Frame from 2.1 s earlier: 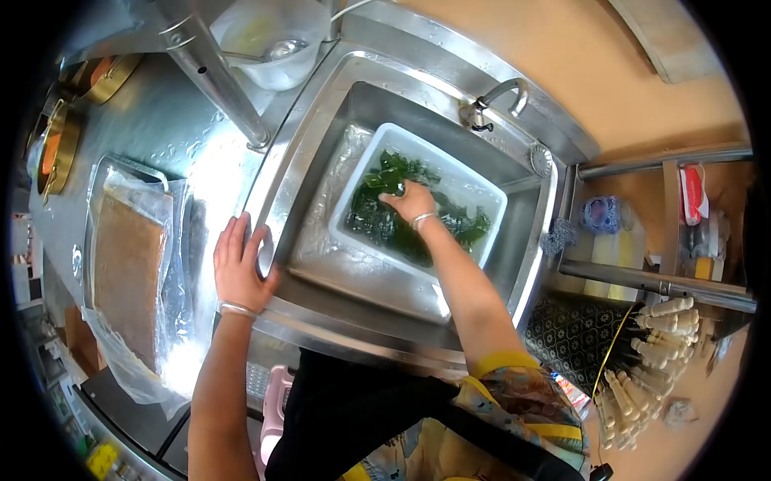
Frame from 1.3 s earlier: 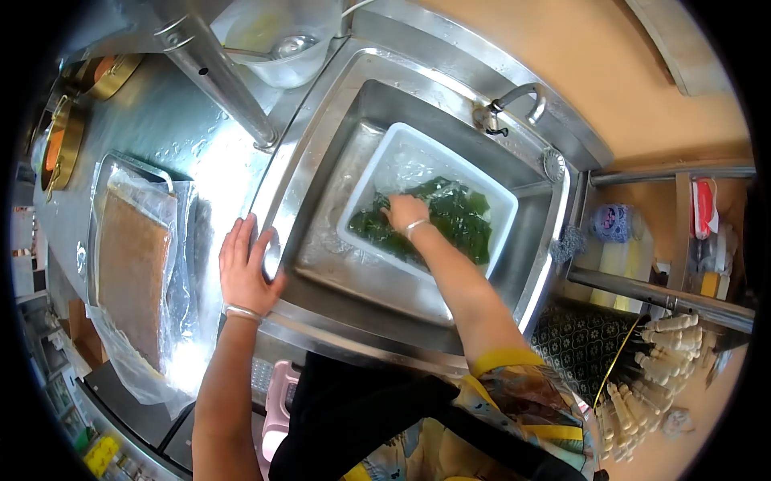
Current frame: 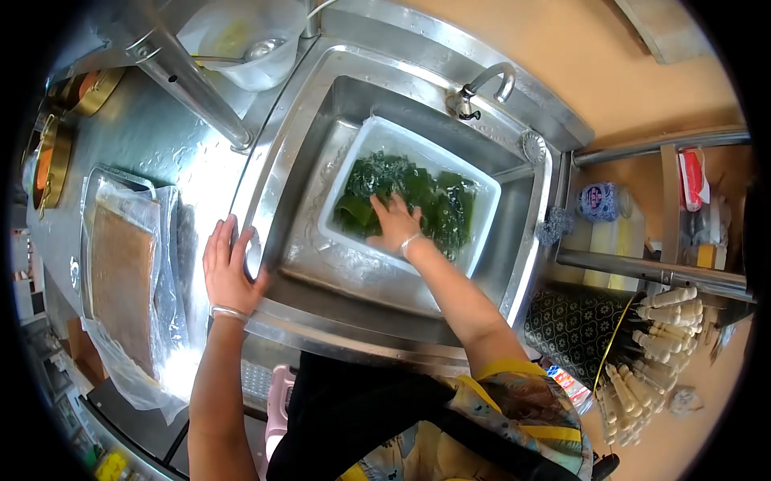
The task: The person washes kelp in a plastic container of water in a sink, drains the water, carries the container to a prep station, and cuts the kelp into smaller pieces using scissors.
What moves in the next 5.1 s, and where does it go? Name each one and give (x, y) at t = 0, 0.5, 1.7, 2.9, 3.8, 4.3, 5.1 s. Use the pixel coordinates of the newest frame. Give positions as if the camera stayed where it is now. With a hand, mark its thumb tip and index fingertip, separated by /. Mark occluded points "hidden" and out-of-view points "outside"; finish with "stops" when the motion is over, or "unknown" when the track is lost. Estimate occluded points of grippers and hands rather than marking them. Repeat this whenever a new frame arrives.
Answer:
right hand: (370, 232)/(372, 194) (441, 214)/(448, 212) (362, 232)/(356, 193) (388, 227)/(406, 199) (419, 217)/(426, 196) (425, 197)/(456, 180) (364, 234)/(360, 210)

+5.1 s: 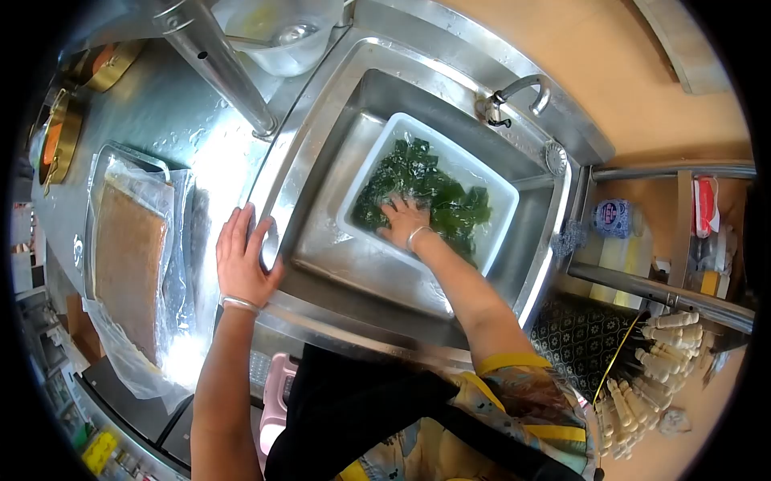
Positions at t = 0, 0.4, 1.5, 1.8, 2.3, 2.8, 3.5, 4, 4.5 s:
green kelp strips: (424, 197) (425, 199) (416, 208) (424, 209) (436, 208) (414, 200) (418, 209) (409, 201) (420, 205)
right hand: (382, 231)/(380, 206) (445, 232)/(440, 221) (410, 200)/(405, 171) (394, 196)/(400, 167) (451, 242)/(453, 230) (407, 202)/(419, 178) (446, 211)/(472, 183) (398, 212)/(407, 190) (382, 249)/(378, 232)

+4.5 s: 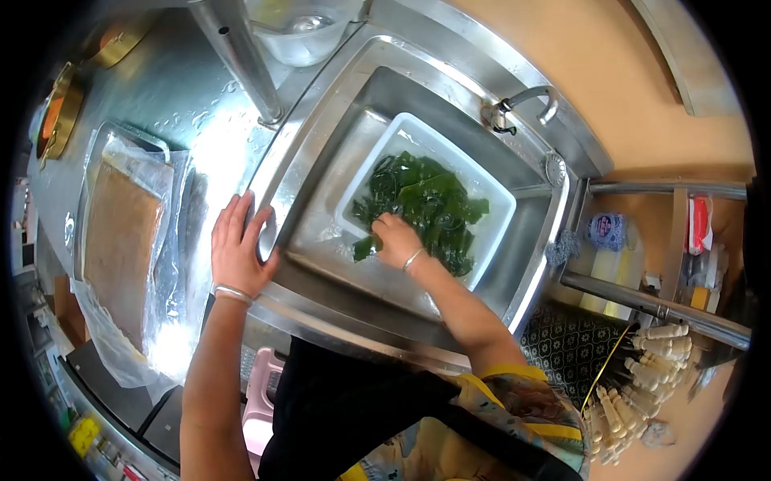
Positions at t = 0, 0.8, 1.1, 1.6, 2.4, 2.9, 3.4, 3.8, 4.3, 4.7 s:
green kelp strips: (419, 206) (422, 214) (419, 208) (419, 201) (428, 203) (433, 213) (460, 210) (440, 202) (454, 208) (444, 202)
left hand: (268, 248)/(267, 209) (268, 252)/(268, 213) (266, 249)/(266, 212) (271, 250)/(272, 212) (438, 167)/(428, 142) (429, 155)/(420, 151) (426, 157)/(443, 166) (407, 180)/(396, 170) (410, 185)/(425, 192) (398, 199)/(409, 186)
right hand: (378, 247)/(375, 230) (403, 224)/(408, 212) (427, 246)/(445, 215) (403, 194)/(411, 183) (461, 176)/(466, 184) (450, 168)/(451, 171) (424, 165)/(430, 158) (479, 214)/(486, 218) (424, 191)/(433, 190) (471, 230)/(489, 214)

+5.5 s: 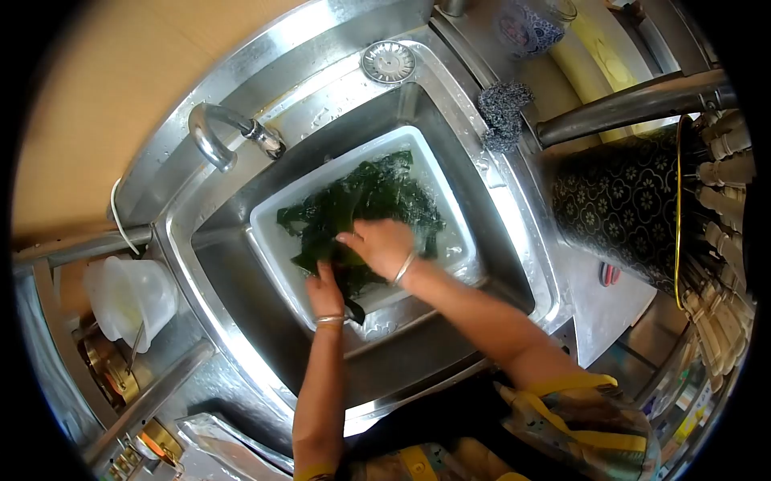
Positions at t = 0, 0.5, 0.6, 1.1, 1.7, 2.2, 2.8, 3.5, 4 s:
green kelp strips: (358, 219) (353, 240) (352, 242) (352, 238) (357, 237) (352, 237) (346, 245) (361, 254) (358, 253)
white rectangular plastic container: (361, 225) (361, 225) (361, 225) (361, 225) (361, 225) (361, 225) (359, 238) (363, 247) (367, 249)
left hand: (325, 259)/(322, 253) (305, 203)/(315, 201) (315, 203)/(324, 202) (322, 236)/(320, 226) (322, 214)/(324, 217) (308, 279)/(280, 264) (311, 306)/(305, 294) (322, 331)/(317, 319) (323, 337)/(316, 319)
right hand: (343, 238)/(361, 237) (334, 187)/(362, 170) (321, 201)/(343, 184) (363, 210)/(359, 187) (341, 226)/(345, 207) (389, 207)/(412, 163) (365, 229)/(383, 197) (378, 197)/(392, 170) (383, 226)/(403, 200)

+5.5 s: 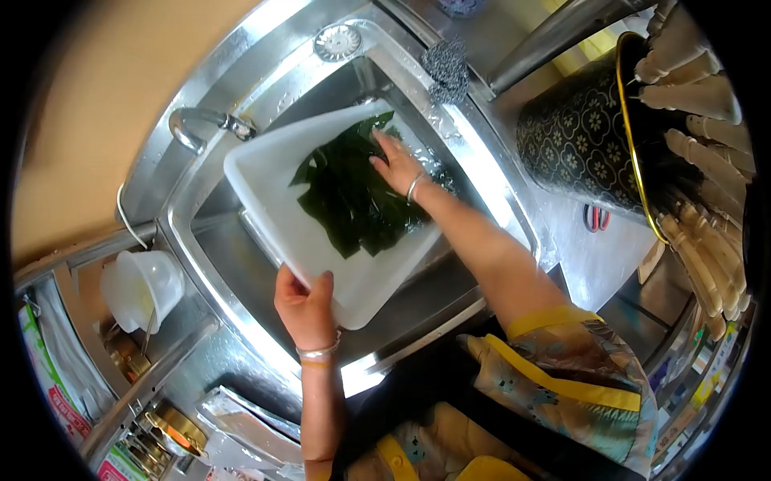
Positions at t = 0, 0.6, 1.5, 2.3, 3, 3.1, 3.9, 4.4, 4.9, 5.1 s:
green kelp strips: (357, 192) (392, 126) (337, 205) (348, 179) (313, 210) (318, 209) (315, 210) (340, 217) (342, 229) (352, 224)
white rectangular plastic container: (340, 210) (316, 189) (303, 230) (334, 192) (321, 202) (322, 205) (333, 206) stops
left hand: (325, 272)/(313, 257) (350, 232)/(334, 246) (288, 280)/(276, 293) (279, 259)/(284, 271) (283, 264)/(284, 270) (287, 265)/(282, 268) (311, 214)/(306, 218) (301, 187)/(291, 185) (316, 229)/(303, 218) (345, 243)/(331, 210)
right hand: (374, 159)/(378, 130) (368, 150)/(375, 122) (335, 179)/(349, 156) (327, 233)/(312, 206) (343, 220)/(327, 196) (350, 197)/(343, 167) (314, 210)/(316, 200) (306, 184)/(314, 160) (348, 198)/(344, 185) (348, 216)/(332, 195)

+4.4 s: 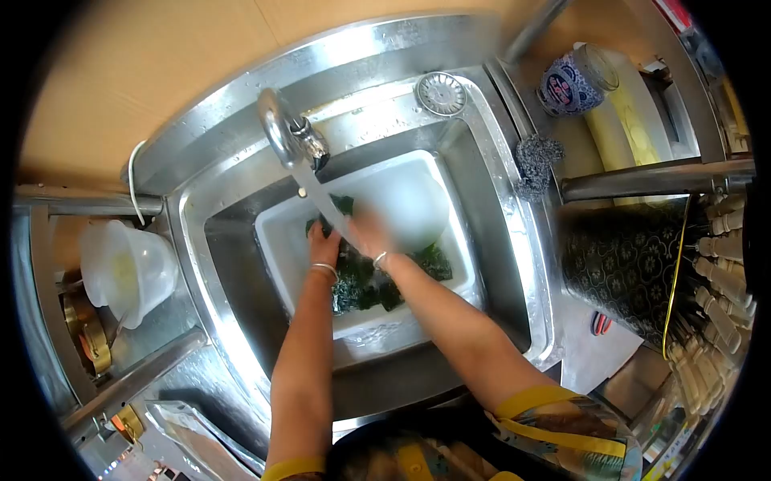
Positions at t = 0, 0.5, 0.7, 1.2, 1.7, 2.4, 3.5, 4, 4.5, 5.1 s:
green kelp strips: (367, 267) (370, 282) (377, 278) (362, 281) (379, 276) (371, 288) (393, 276) (380, 282) (392, 263) (367, 255)
chrome faucet lever: (308, 182) (308, 182) (308, 182) (308, 182) (313, 168) (321, 149) (316, 154) stops
left hand: (335, 223)/(323, 216) (343, 274)/(331, 258) (364, 294)/(360, 257) (321, 255)/(301, 233) (373, 160)/(361, 122) (364, 187)/(335, 147) (327, 268)/(351, 250) (313, 248)/(330, 244) (320, 264)/(327, 257) (357, 283)/(353, 277)
right hand: (345, 223)/(358, 200) (385, 252)/(383, 237) (376, 268)/(365, 242) (405, 278)/(401, 247) (401, 291)/(394, 252) (397, 288)/(389, 256) (329, 275)/(340, 246) (339, 247)/(348, 229) (337, 251)/(333, 243) (364, 280)/(392, 254)

